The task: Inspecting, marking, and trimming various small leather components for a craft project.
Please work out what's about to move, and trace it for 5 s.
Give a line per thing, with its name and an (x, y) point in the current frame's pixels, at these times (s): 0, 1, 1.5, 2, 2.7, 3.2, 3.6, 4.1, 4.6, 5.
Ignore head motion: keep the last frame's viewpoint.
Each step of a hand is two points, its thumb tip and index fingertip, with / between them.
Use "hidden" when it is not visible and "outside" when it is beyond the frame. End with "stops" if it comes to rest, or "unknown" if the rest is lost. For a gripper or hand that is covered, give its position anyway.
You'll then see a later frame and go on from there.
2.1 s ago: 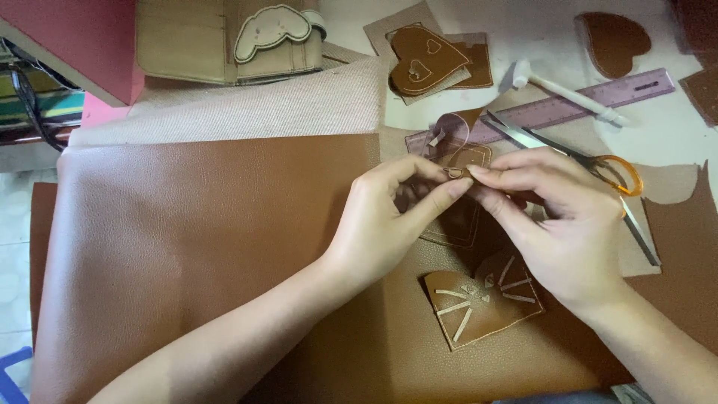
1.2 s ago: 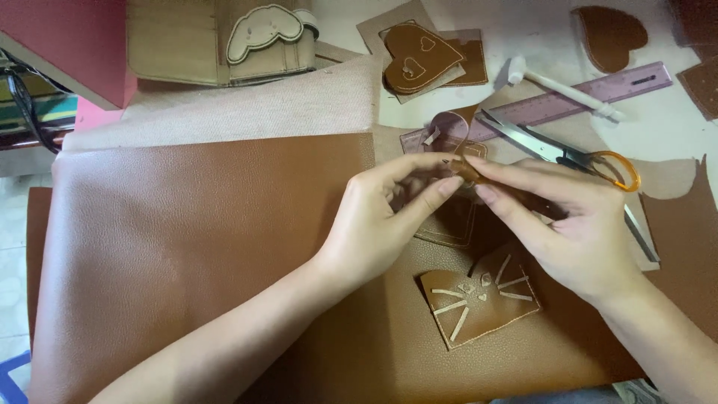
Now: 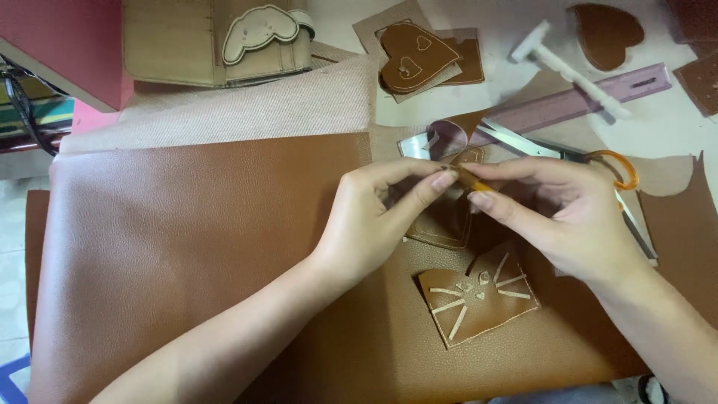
orange pencil: (482, 189) (488, 194) (502, 193) (504, 190) (503, 193) (502, 195) (498, 194) (495, 195) (501, 204) (502, 205)
left hand: (446, 182)/(452, 178) (453, 186)/(471, 168) (446, 179)/(453, 168) (444, 178)/(451, 172) (439, 177)/(457, 181) (459, 192)/(463, 170) (450, 187)/(464, 160) (448, 188)/(449, 129) (451, 202)/(468, 132) (443, 207)/(480, 152)
right hand: (478, 206)/(471, 172) (485, 211)/(477, 178) (479, 192)/(477, 167) (489, 190)/(477, 167) (483, 185)/(475, 172) (483, 188)/(480, 164) (474, 211)/(481, 155) (503, 208)/(494, 193) (500, 213)/(510, 198) (502, 215)/(514, 201)

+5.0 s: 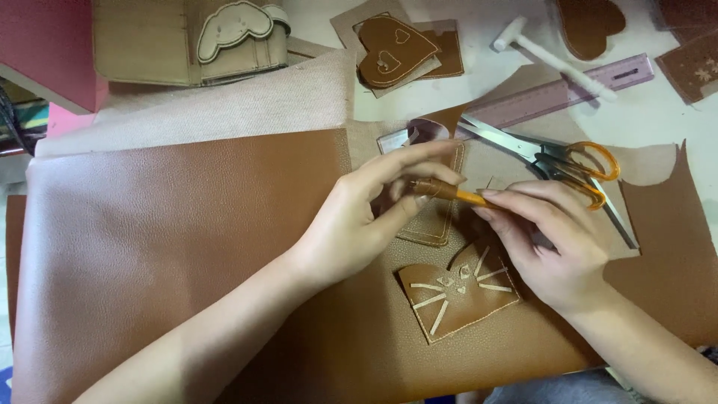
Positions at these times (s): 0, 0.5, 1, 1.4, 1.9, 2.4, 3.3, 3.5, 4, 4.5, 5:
left hand: (419, 203)/(453, 146) (435, 202)/(455, 144) (441, 204)/(449, 145) (442, 208)/(452, 151) (434, 203)/(441, 149) (435, 205)/(447, 149) (434, 211)/(445, 155) (434, 210)/(444, 164) (439, 207)/(441, 155) stops
right hand: (481, 209)/(492, 195) (496, 199)/(495, 187) (492, 198)/(495, 193) (492, 201)/(497, 204) (476, 206)/(490, 177) (480, 208)/(488, 192) (490, 203)/(505, 202) (491, 197)/(505, 196) (490, 202)/(502, 191) (496, 202)/(501, 190) (501, 206)/(504, 190)

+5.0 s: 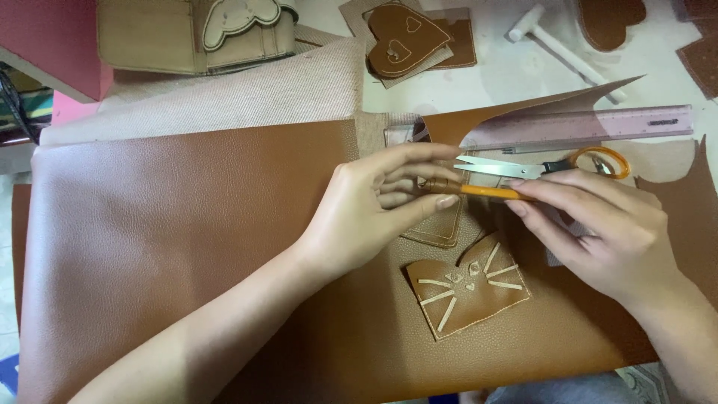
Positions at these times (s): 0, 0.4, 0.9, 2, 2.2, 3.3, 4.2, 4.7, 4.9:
orange pencil: (505, 193) (514, 193) (547, 178) (580, 128) (562, 109) (629, 157) (636, 198) (627, 235) (605, 233)
brown leather offcut with long strip: (454, 125) (453, 123) (448, 117) (471, 80) (467, 75) (423, 71) stops
small leather scrap with cut-out hole: hidden hidden (506, 192) (506, 192) (506, 192) (506, 192) (529, 184) (481, 232) (473, 235)
left hand: (452, 203)/(456, 153) (448, 203)/(455, 156) (442, 180)/(443, 136) (415, 155)/(433, 135) (411, 152)/(428, 134) (406, 184)/(430, 164) (406, 157)/(418, 112) (454, 210)/(472, 166) (458, 221)/(474, 168)
right hand: (515, 202)/(519, 186) (526, 204)/(527, 188) (566, 186)/(569, 168) (586, 146)/(594, 143) (560, 121)/(561, 124) (598, 190)/(612, 152) (558, 185)/(613, 203) (531, 254)/(511, 216) (517, 256)/(494, 228)

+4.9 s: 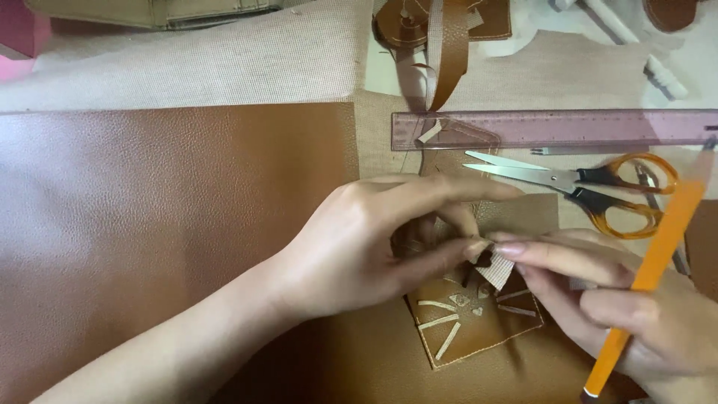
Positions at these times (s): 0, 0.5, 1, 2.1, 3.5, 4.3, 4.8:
orange pencil: (651, 269) (625, 258) (613, 254) (585, 297) (713, 105) (665, 63) (613, 160)
brown leather offcut with long strip: (451, 50) (451, 50) (451, 50) (451, 50) (451, 50) (433, 54) (427, 95)
small leather scrap with cut-out hole: (490, 261) (492, 233) (491, 248) (472, 204) hidden (538, 123) (538, 123)
left hand: (478, 252)/(509, 191) (472, 230)/(495, 177) (480, 246)/(495, 221) (449, 202)/(475, 178) (438, 159)/(436, 123) (365, 137)/(362, 97) (448, 221)/(451, 139)
right hand: (535, 280)/(512, 247) (525, 261)/(601, 267) (528, 259)/(600, 283) (601, 320)/(566, 287) (595, 135)/(607, 137) (522, 39)/(618, 115) (500, 138)/(570, 188)

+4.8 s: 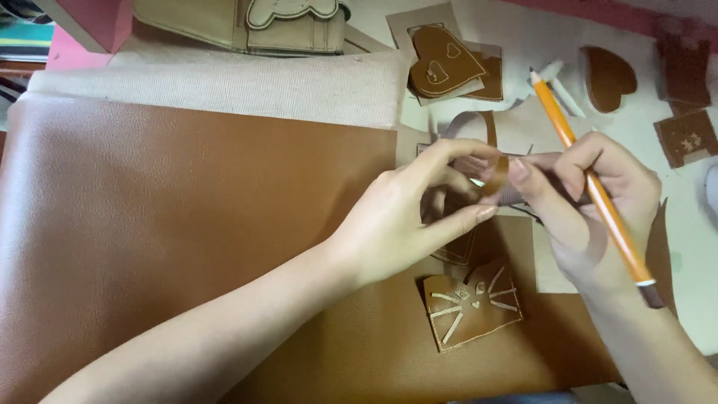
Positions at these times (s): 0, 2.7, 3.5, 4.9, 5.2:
orange pencil: (592, 185) hidden (315, 343) (557, 220) (567, 223)
brown leather offcut with long strip: (485, 129) (477, 124) (475, 129) (489, 151) (491, 159)
left hand: (489, 216)/(493, 161) (453, 167)/(454, 166) (449, 173)/(450, 169) (464, 178)/(472, 196) (461, 174)/(466, 202)

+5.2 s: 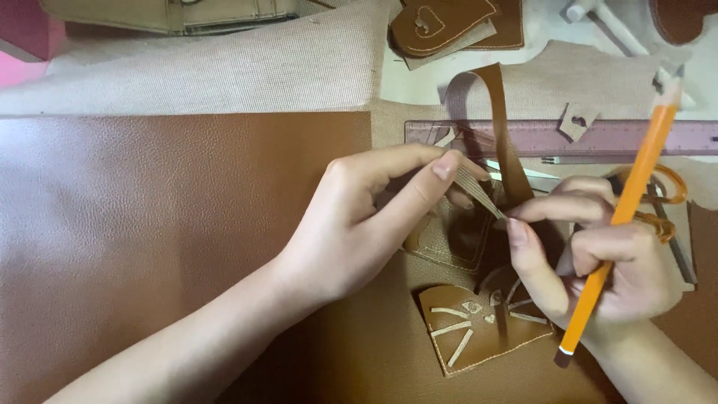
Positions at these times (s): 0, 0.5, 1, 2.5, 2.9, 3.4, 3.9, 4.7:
orange pencil: (623, 213) (617, 203) (595, 200) (605, 199) (604, 190) (608, 193) (618, 190) (625, 195)
brown leather offcut with long strip: (501, 135) (507, 129) (491, 136) (499, 156) (504, 154) (512, 153) stops
left hand: (453, 164)/(469, 198) (427, 138)/(465, 152) (390, 109)/(430, 134) (471, 230)/(487, 191) (471, 219)/(484, 176) (479, 228)/(482, 181) (463, 199)/(481, 162) (465, 195)/(481, 165)
right hand: (516, 222)/(592, 284) (501, 212)/(580, 276) (504, 210)/(557, 244) (512, 213)/(576, 248) (505, 214)/(566, 225) (512, 215)/(576, 217) (508, 209)/(571, 225) (511, 206)/(562, 240)

